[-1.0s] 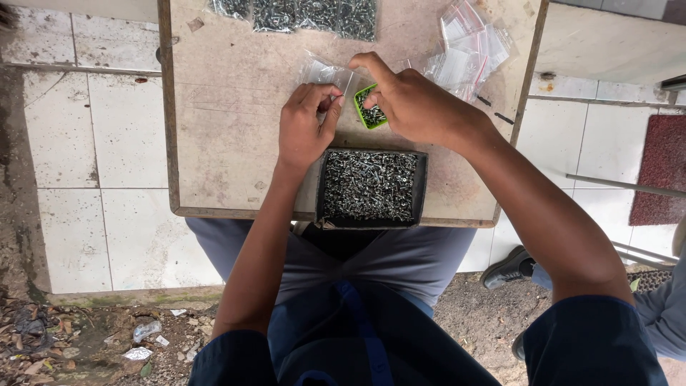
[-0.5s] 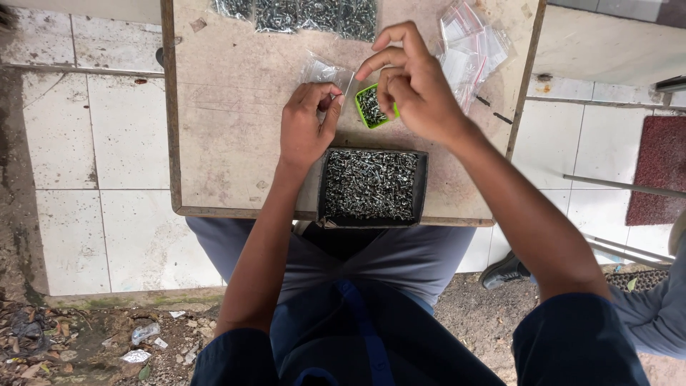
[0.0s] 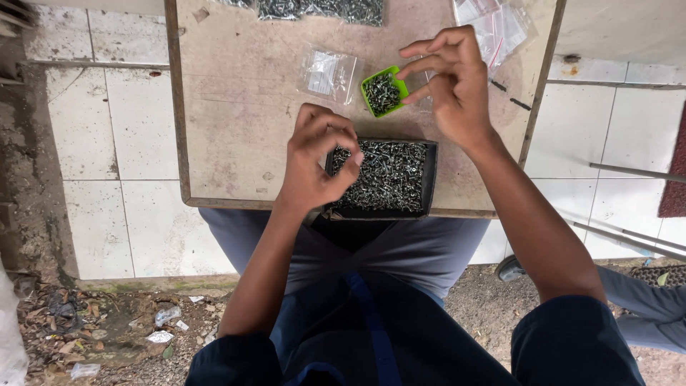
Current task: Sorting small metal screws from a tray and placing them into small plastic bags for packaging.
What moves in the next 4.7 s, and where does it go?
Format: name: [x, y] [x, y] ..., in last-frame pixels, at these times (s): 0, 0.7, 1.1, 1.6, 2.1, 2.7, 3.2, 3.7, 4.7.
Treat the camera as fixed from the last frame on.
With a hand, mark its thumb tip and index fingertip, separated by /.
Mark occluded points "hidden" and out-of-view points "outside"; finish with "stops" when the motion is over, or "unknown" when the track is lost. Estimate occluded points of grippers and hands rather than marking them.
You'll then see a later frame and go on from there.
black tray of screws: [379, 179] [380, 181] [380, 180] [369, 168] stops
handful of small metal screws: hidden hidden hidden hidden hidden [389, 167] [394, 165] [412, 142] hidden
left hand: [359, 148]/[354, 149] [359, 136]/[363, 130] [359, 138]/[360, 133] [348, 125]/[352, 119] [347, 117]/[354, 112] [394, 115]/[384, 69] [392, 114]/[383, 69] [393, 109]/[380, 71] [388, 111]/[379, 72]
right hand: [437, 76]/[430, 52] [391, 181]/[388, 156] [371, 186]/[367, 156] [395, 170]/[380, 150] [382, 167]/[376, 163] [386, 173]/[385, 159] [390, 149]/[384, 153] [407, 120]/[383, 114] [398, 75]/[414, 102]

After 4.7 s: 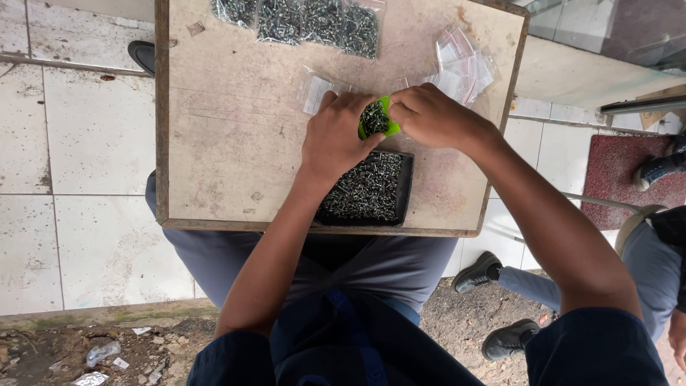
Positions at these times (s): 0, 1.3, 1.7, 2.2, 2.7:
right hand: [392, 103]/[404, 129] [399, 111]/[382, 106] [380, 108]/[383, 108] [377, 106]/[378, 108] [381, 105]/[384, 120]

